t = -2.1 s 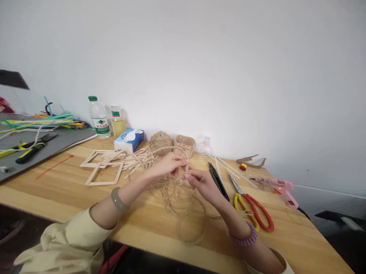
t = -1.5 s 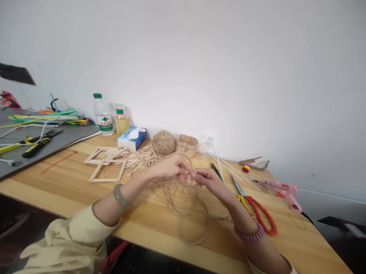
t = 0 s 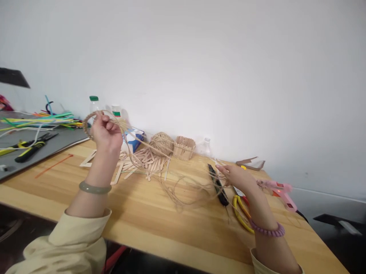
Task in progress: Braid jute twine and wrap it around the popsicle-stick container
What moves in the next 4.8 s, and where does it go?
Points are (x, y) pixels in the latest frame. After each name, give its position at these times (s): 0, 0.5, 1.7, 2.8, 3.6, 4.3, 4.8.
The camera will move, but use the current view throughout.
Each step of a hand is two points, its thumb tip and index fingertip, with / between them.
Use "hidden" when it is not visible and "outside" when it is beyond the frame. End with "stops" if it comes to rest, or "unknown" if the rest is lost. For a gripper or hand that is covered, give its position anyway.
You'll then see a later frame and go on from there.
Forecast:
partly braided jute twine strands: (137, 141) (182, 177) (194, 172) (193, 172) (193, 170) (192, 174) (185, 171)
left hand: (97, 112)/(102, 115) (185, 154)/(181, 157) (196, 173)/(194, 173) (192, 170)/(195, 172) (192, 168)/(193, 168) (194, 172)/(190, 179) (185, 156)/(186, 166)
right hand: (217, 165)/(220, 175) (221, 160)/(221, 168) (197, 166)/(201, 177) (195, 166)/(196, 174) (194, 167)/(197, 176) (193, 172)/(200, 181) (193, 173)/(192, 176)

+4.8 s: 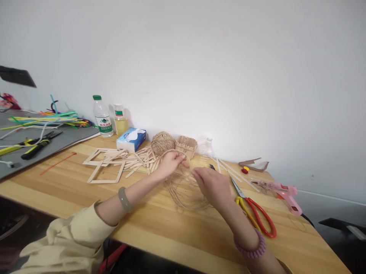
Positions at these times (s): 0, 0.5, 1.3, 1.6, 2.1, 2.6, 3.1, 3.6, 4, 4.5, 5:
partly braided jute twine strands: (186, 170) (154, 134) (178, 174) (197, 172) (205, 169) (216, 182) (198, 174) (195, 169) stops
left hand: (186, 156)/(187, 166) (120, 113)/(121, 114) (177, 127)/(176, 126) (199, 178)/(194, 179) (202, 172)/(194, 180) (208, 197)/(207, 202) (199, 174)/(189, 182) (194, 167)/(187, 177) (195, 169)/(193, 172) (195, 172)/(196, 177) (193, 171)/(195, 174)
right hand: (194, 173)/(194, 176) (226, 173)/(227, 174) (233, 167)/(228, 163) (196, 163)/(191, 171) (211, 158)/(207, 164) (228, 152)/(227, 158) (207, 162)/(199, 168) (198, 167)/(194, 169) (197, 168)/(196, 172) (196, 169)/(196, 174) (193, 168)/(193, 175)

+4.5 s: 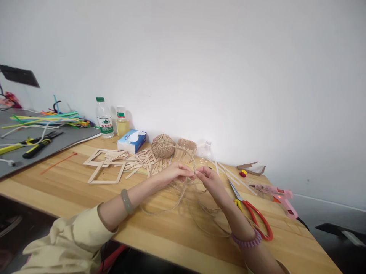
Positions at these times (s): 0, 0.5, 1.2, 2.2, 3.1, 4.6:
partly braided jute twine strands: (193, 174) (194, 173) (192, 175) (192, 175) (183, 165) (212, 177)
left hand: (194, 175)/(195, 179) (192, 174)/(194, 177) (195, 177)/(193, 179) (197, 176)/(186, 179) (173, 141)/(169, 145) (196, 183)/(193, 187)
right hand: (195, 171)/(195, 177) (193, 171)/(193, 177) (188, 178)/(187, 181) (193, 175)/(194, 183) (197, 177)/(206, 174) (228, 158)/(225, 160)

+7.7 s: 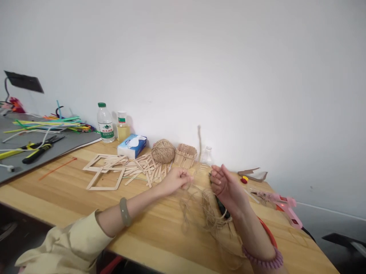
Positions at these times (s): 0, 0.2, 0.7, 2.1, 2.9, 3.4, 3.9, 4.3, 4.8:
partly braided jute twine strands: (198, 179) (193, 182) (194, 182) (194, 183) (192, 185) (190, 184) (187, 181) (183, 160) (162, 145)
left hand: (194, 177)/(189, 185) (196, 176)/(191, 183) (196, 178)/(191, 183) (192, 182)/(194, 184) (187, 181)/(190, 181) (190, 179)/(184, 186) (189, 167)/(185, 173) (157, 139)/(155, 144) (100, 124)/(103, 128)
right hand: (219, 165)/(212, 171) (193, 182)/(190, 181) (196, 179)/(195, 185) (195, 179)/(197, 188) (196, 186)/(195, 191) (196, 182)/(195, 186) (188, 193)/(188, 191) (226, 175)/(233, 181) unknown

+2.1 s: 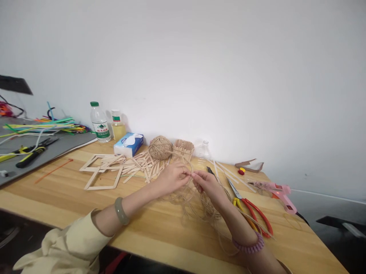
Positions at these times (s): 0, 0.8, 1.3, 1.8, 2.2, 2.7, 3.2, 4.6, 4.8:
partly braided jute twine strands: (191, 177) (190, 179) (188, 178) (185, 176) (179, 155) (158, 142) (156, 182) (195, 176) (193, 175)
left hand: (189, 176)/(192, 178) (185, 176)/(188, 175) (188, 174)/(182, 181) (185, 162)/(182, 168) (153, 135)/(150, 141) (93, 123)/(97, 127) (133, 126)/(132, 130) (197, 172)/(192, 177) (194, 171)/(191, 175)
right hand: (192, 173)/(194, 181) (193, 180)/(192, 184) (194, 176)/(192, 179) (186, 187)/(186, 185) (223, 168)/(230, 174) unknown

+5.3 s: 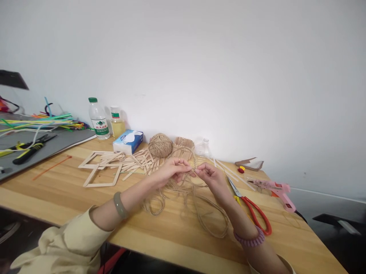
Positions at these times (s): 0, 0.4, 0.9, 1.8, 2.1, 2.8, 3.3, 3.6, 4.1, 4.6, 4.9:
partly braided jute twine strands: (192, 173) (193, 172) (195, 172) (236, 162) (235, 180) (186, 175) (189, 177) (190, 177) (184, 175) (186, 174) (190, 175)
left hand: (192, 168)/(190, 171) (189, 174)/(191, 173) (190, 177)/(194, 172) (125, 120)/(126, 121) unknown
right hand: (195, 169)/(196, 173) (195, 167)/(193, 172) (196, 167)/(194, 173) (287, 166)/(294, 169) (260, 155)/(263, 161) (188, 174)/(193, 184) (190, 173)/(192, 182) (192, 172)/(194, 181) (200, 172)/(196, 172) (191, 178)/(190, 181) (191, 173)/(188, 174)

